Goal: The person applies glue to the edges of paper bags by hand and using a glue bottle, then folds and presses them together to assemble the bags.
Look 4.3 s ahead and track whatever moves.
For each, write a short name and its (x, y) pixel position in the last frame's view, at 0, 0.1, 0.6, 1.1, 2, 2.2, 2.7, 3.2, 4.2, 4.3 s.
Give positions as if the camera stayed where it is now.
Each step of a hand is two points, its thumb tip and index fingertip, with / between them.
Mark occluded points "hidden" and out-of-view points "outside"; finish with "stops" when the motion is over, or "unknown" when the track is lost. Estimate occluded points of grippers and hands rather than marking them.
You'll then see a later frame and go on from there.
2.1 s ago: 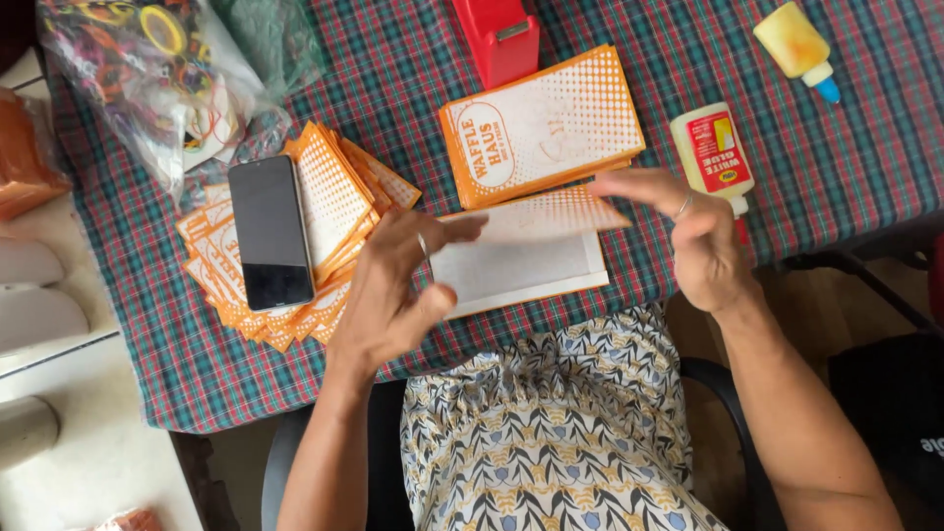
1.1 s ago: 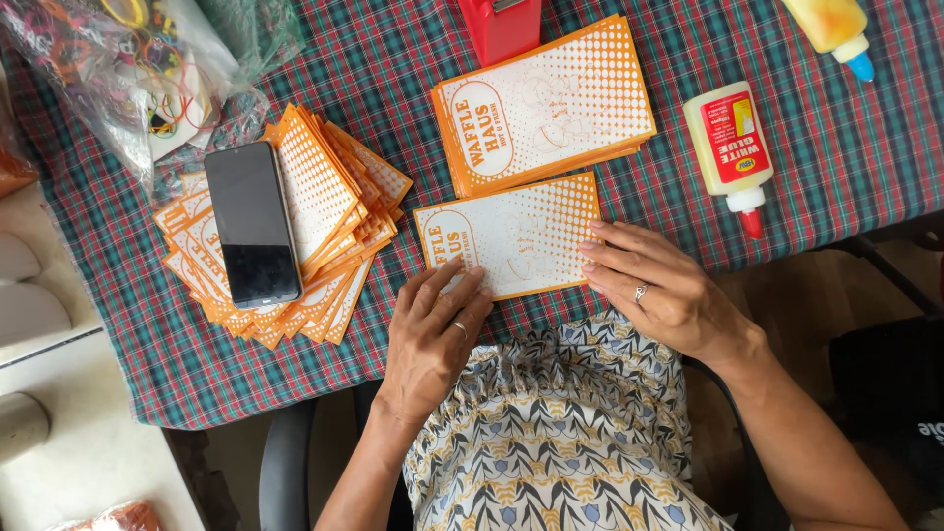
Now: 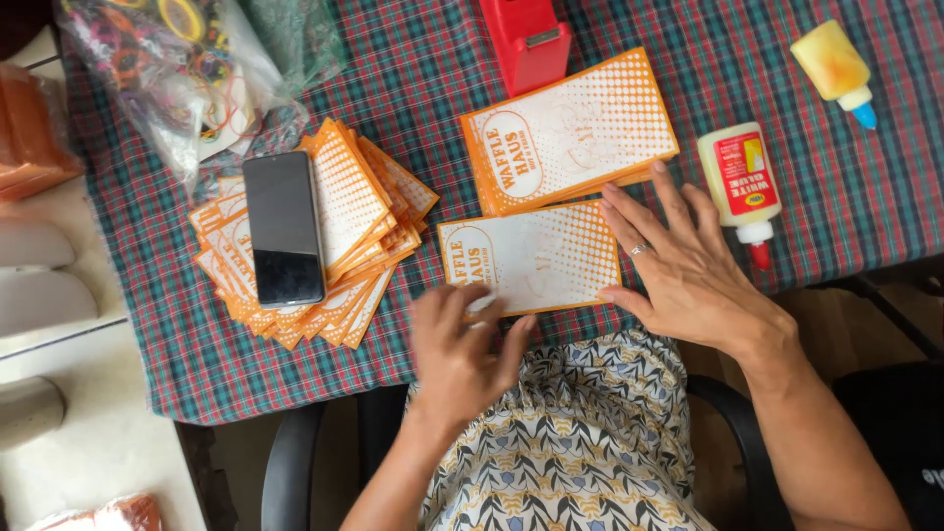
orange and white paper bag: (531, 261) (534, 261) (535, 259) (524, 295) (330, 215) stops
orange and white paper bag: (571, 130) (571, 130) (571, 130) (571, 130) (571, 130) (571, 130) (562, 135) (566, 226) (561, 254) (561, 254)
white glue bottle with red cap: (740, 178) (740, 178) (740, 178) (740, 178) (740, 178) (738, 180) (759, 69) (765, 61) stops
small yellow glue bottle with blue tip: (835, 68) (835, 68) (835, 68) (835, 68) (835, 68) (835, 68) (835, 68) (838, 102) (645, 324) (646, 326)
left hand: (533, 315)/(510, 303) (551, 284)/(553, 253) (455, 270)/(440, 224) (360, 242)/(268, 226) (321, 248)/(229, 233) (348, 223)/(278, 210) (568, 189)/(566, 143) (547, 271)/(561, 256) (650, 335)/(653, 303) (654, 335)/(657, 304)
right hand: (603, 296)/(606, 204) (607, 297)/(606, 203) (606, 295)/(604, 200) (564, 338)/(532, 316) (608, 193)/(619, 164) (719, 229)/(780, 191) (720, 121)/(768, 79) (810, 122)/(850, 79) (669, 302)/(661, 328) (669, 300)/(666, 334)

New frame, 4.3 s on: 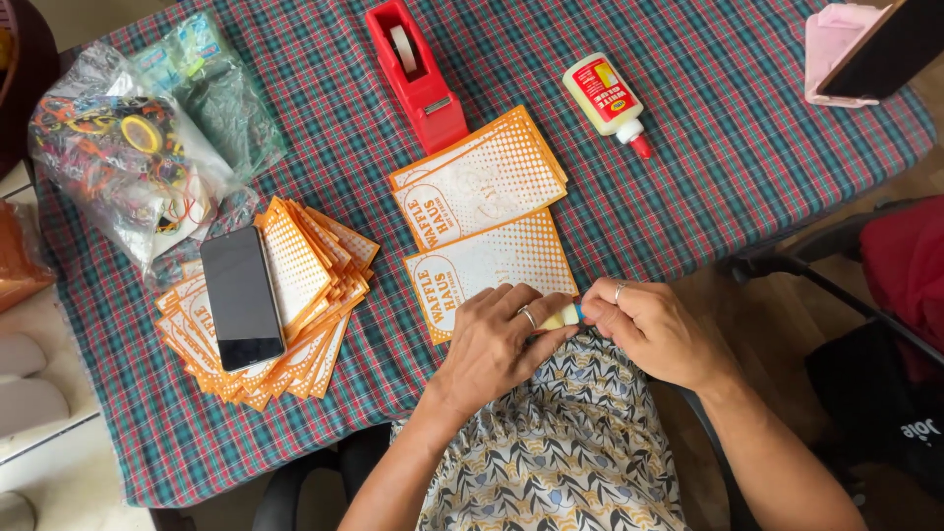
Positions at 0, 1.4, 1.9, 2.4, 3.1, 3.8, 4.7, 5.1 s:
small yellow glue bottle with blue tip: (559, 316) (548, 369) (556, 342) (533, 381) (537, 349) (556, 337) (559, 342) (542, 337)
left hand: (578, 327)/(575, 300) (572, 360)/(577, 367) (574, 356)/(563, 327) (560, 364)/(563, 379) (558, 370)/(556, 334) (573, 352)/(563, 322) (573, 356)/(561, 326) (559, 361)/(555, 331)
right hand: (588, 296)/(596, 328) (587, 373)/(580, 348) (588, 333)/(596, 361) (579, 373)/(579, 354) (609, 330)/(600, 343) (619, 312)/(619, 330) (615, 329)/(611, 345) (690, 286)/(682, 286)

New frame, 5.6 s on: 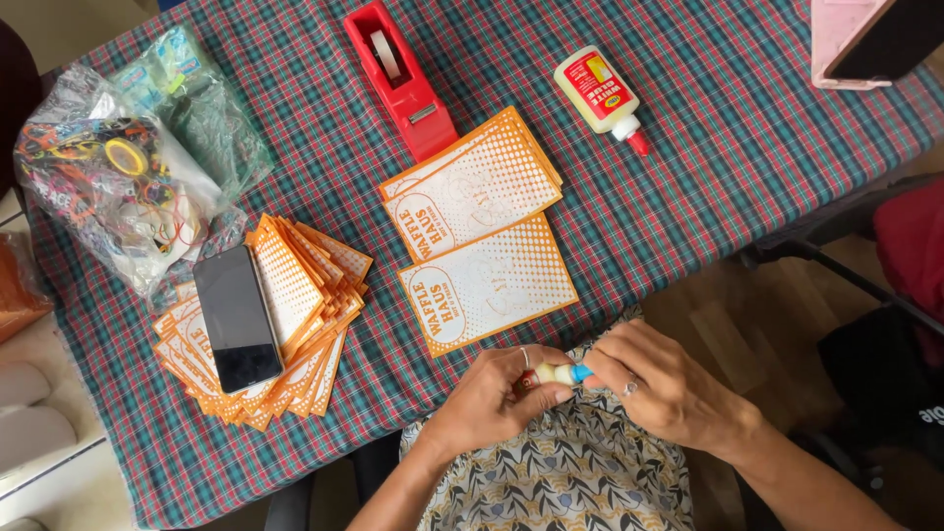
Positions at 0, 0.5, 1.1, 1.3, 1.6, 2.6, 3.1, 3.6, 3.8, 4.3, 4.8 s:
small yellow glue bottle with blue tip: (549, 375) (552, 375) (557, 375) (563, 371) (569, 367) (535, 424) (569, 366) (534, 412) (535, 424) stops
left hand: (571, 390)/(573, 371) (554, 362)/(563, 346) (580, 393)/(578, 370) (583, 388)/(574, 361) (584, 382)/(576, 351) (566, 393)/(581, 423) (578, 373)/(561, 354) (560, 380)/(573, 418) (562, 392)/(573, 434) (568, 387)/(564, 411) (563, 395)/(572, 432)
right hand: (581, 366)/(589, 369) (573, 343)/(605, 372) (611, 369)/(604, 363) (617, 359)/(610, 369) (614, 353)/(612, 352) (586, 395)/(586, 392) (577, 359)/(602, 384) (566, 396)/(585, 391) (574, 393)/(587, 397) (605, 408)/(591, 380) (587, 402)/(588, 395)

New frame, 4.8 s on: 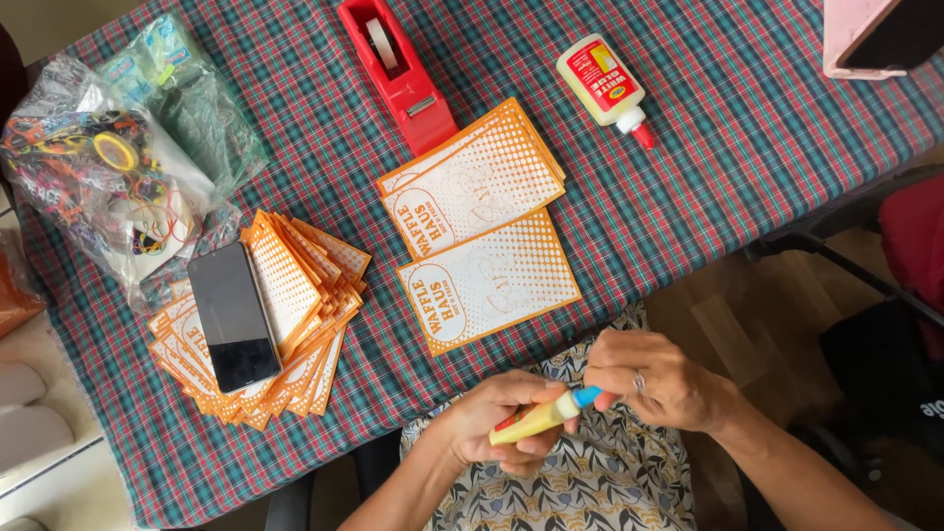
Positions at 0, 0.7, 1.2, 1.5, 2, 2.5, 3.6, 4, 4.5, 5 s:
orange and white paper bag: (488, 282) (488, 282) (484, 278) (482, 270) (478, 271) (481, 276) (472, 271) (469, 265) (466, 258) (464, 257)
small yellow glue bottle with blue tip: (535, 417) (579, 352) (686, 281) (672, 270) (729, 259) (670, 237) (593, 218) (598, 244) (595, 243) (608, 282)
left hand: (562, 390)/(571, 428) (589, 383)/(601, 348) (507, 323)/(498, 316) (496, 310)/(490, 318) (481, 287)/(461, 305) (506, 308)/(539, 289) (519, 291)/(502, 232) (520, 290)/(501, 231) (529, 300)/(499, 229) (533, 310)/(501, 230)
right hand: (587, 398)/(587, 391) (607, 339)/(553, 328) (698, 293)/(696, 260) (689, 277)/(699, 252) (757, 269)/(774, 245) (673, 238)/(695, 214) (590, 218)/(605, 196) (594, 249)/(611, 225) (591, 250)/(605, 226) (608, 288)/(615, 264)

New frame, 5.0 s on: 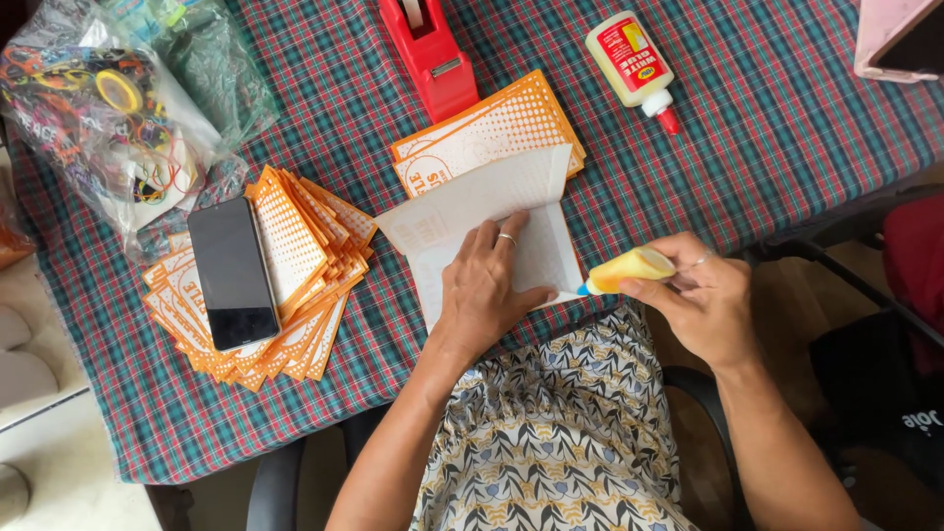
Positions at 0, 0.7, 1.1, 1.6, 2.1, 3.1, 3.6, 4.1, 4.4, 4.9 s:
orange and white paper bag: (482, 236) (491, 242) (489, 232) (499, 252) (499, 266) (496, 271) (496, 274) (395, 309) (377, 192) (362, 149)
orange and white paper bag: (487, 136) (487, 136) (487, 136) (487, 136) (487, 136) (487, 136) (487, 136) (481, 182) (512, 253) (514, 274)
small yellow glue bottle with blue tip: (628, 271) (587, 299) (499, 327) (691, 202) (683, 210) stops
left hand: (546, 296)/(521, 212) (518, 247)/(529, 223) (509, 234)/(528, 245) (538, 290)/(540, 276) (475, 333)/(480, 325) (497, 274)/(495, 244) (457, 303)/(432, 254) (343, 326)/(355, 285) (332, 232)/(342, 177) (352, 178)/(359, 142)
right hand: (629, 277)/(638, 254) (578, 306)/(594, 282) (491, 339)/(495, 314) (699, 180)/(711, 164) (595, 268)/(582, 269) (560, 305)/(538, 223) (545, 250)/(531, 197) (564, 193)/(526, 194) (576, 282)/(548, 269) (565, 305)/(545, 296)

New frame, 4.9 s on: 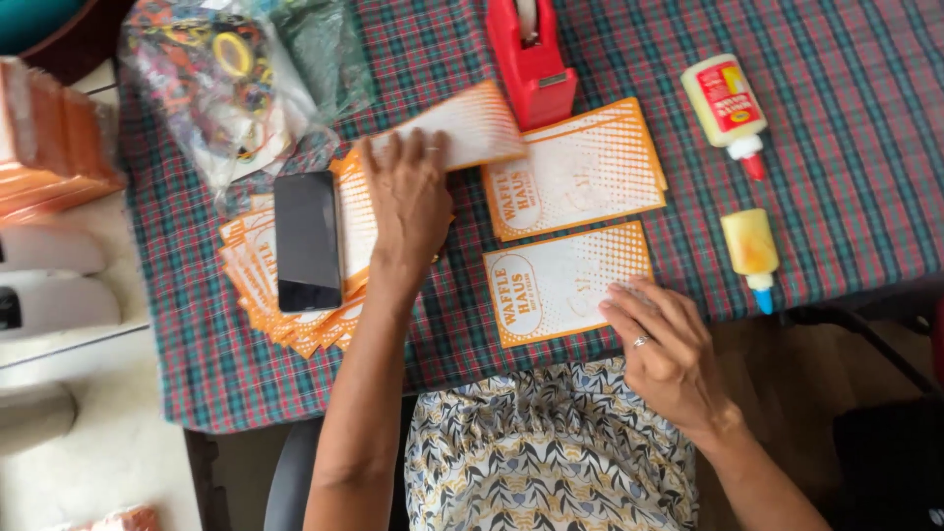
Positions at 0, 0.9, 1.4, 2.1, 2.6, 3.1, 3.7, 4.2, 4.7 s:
orange and white paper bag: (440, 140) (382, 228) (361, 240) stops
orange and white paper bag: (569, 283) (562, 285) (562, 285) (560, 281) (560, 284) (571, 268) (563, 258) stops
black smartphone: (308, 242) (281, 249) (309, 233) (311, 246) stops
small yellow glue bottle with blue tip: (751, 249) (751, 249) (751, 249) (750, 253) (780, 258) (734, 256) (696, 234) (689, 209) (719, 280)
left hand: (424, 166)/(438, 133) (310, 256)/(212, 229) (369, 255)/(289, 230) (571, 340)/(564, 314) (565, 318)/(545, 316) (576, 310)/(607, 300) (596, 293)/(584, 243) (602, 291)/(588, 224) (608, 289)/(596, 225)
right hand: (616, 322)/(598, 309) (443, 201)/(438, 140) (574, 228)/(569, 204) (736, 256)/(754, 228) (792, 265)/(815, 242) (737, 261)/(771, 243) (698, 240)/(724, 220) (685, 216)/(711, 198) (714, 288)/(742, 267)

